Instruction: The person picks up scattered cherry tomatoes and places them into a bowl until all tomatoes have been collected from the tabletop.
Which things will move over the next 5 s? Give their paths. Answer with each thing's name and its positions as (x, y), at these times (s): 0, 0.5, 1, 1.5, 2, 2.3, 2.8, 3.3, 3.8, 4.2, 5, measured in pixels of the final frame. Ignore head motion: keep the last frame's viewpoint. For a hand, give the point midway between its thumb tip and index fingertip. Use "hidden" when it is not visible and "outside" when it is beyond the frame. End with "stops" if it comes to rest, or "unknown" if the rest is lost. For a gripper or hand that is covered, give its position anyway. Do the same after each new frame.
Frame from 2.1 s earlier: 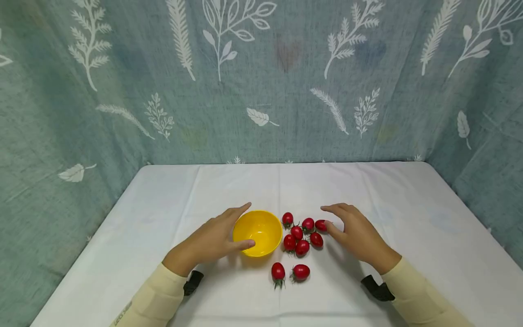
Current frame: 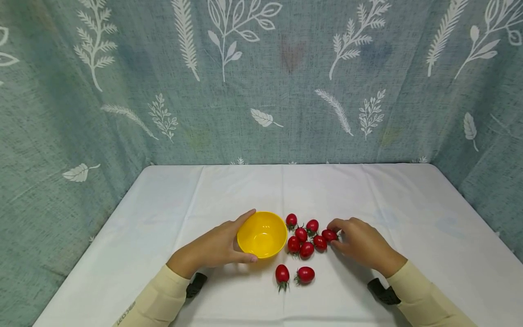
red cherry tomato: (329, 235) (329, 232) (318, 227) (291, 227) (272, 224) (267, 226) (262, 230) stops
red cherry tomato: (306, 274) (306, 274) (306, 274) (306, 274) (306, 274) (306, 274) (301, 267) (299, 262) stops
right hand: (319, 238) (319, 235) (308, 232) (283, 231) (263, 228) (259, 228) (256, 235) (255, 235) (267, 225) (290, 219) (300, 227)

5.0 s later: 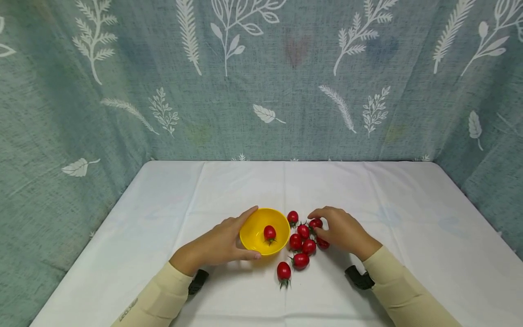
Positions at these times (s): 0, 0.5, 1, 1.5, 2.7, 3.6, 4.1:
red cherry tomato: (315, 223) (317, 224) (313, 216) (301, 219) (273, 232) (272, 233) (273, 236)
right hand: (302, 225) (303, 225) (299, 219) (286, 221) (259, 235) (258, 233) (266, 225)

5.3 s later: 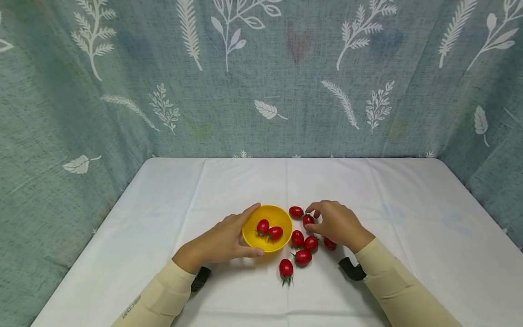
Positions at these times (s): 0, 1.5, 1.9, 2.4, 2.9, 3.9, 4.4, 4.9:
red cherry tomato: (308, 221) (298, 214) (287, 223) (280, 226) (277, 226) (274, 231) stops
right hand: (296, 221) (285, 214) (275, 224) (267, 228) (263, 228) (262, 231) (267, 219) (282, 210)

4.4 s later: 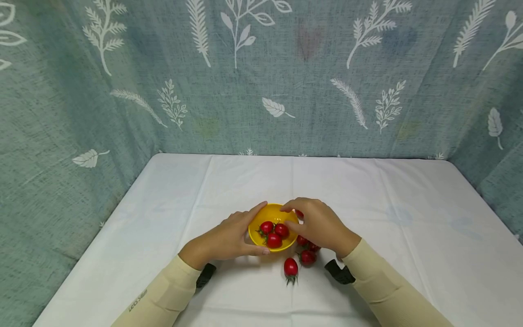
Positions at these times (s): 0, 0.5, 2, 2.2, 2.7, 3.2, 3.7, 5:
red cherry tomato: (299, 213) (299, 213) (302, 215) (303, 214) (301, 209) (296, 208) (287, 215) (276, 228)
right hand: (273, 218) (288, 209) (290, 218) (290, 217) (289, 213) (284, 210) (274, 219) (267, 232)

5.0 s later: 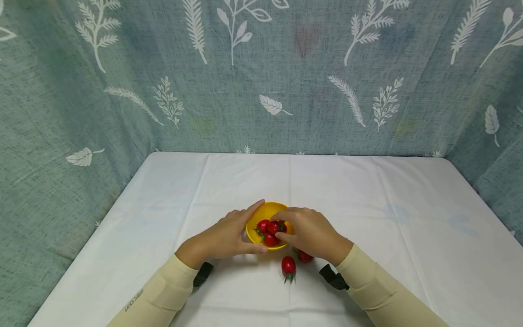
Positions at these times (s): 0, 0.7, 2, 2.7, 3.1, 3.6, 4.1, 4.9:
red cherry tomato: (300, 237) (300, 237) (301, 234) (301, 235) (302, 230) (304, 222) (305, 218) (295, 217)
right hand: (264, 231) (275, 219) (288, 236) (288, 235) (289, 231) (292, 224) (292, 219) (283, 218)

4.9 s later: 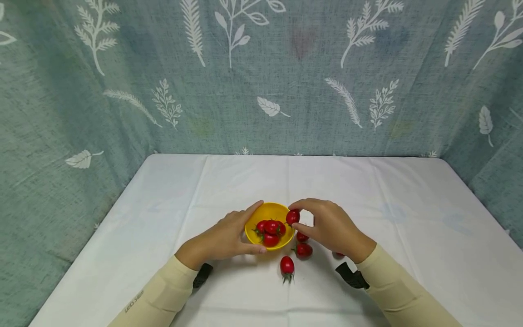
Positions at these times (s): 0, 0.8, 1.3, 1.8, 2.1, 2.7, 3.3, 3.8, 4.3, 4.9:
red cherry tomato: (293, 217) (281, 226) (280, 228) (282, 228) stops
red cherry tomato: (302, 237) (302, 237) (302, 237) (302, 237) (302, 237) (302, 237) (302, 237) (302, 232) (303, 230) (305, 221)
right hand: (281, 218) (270, 227) (268, 230) (267, 229) (271, 224) (289, 215) (295, 227) (292, 233) (293, 232) (294, 225)

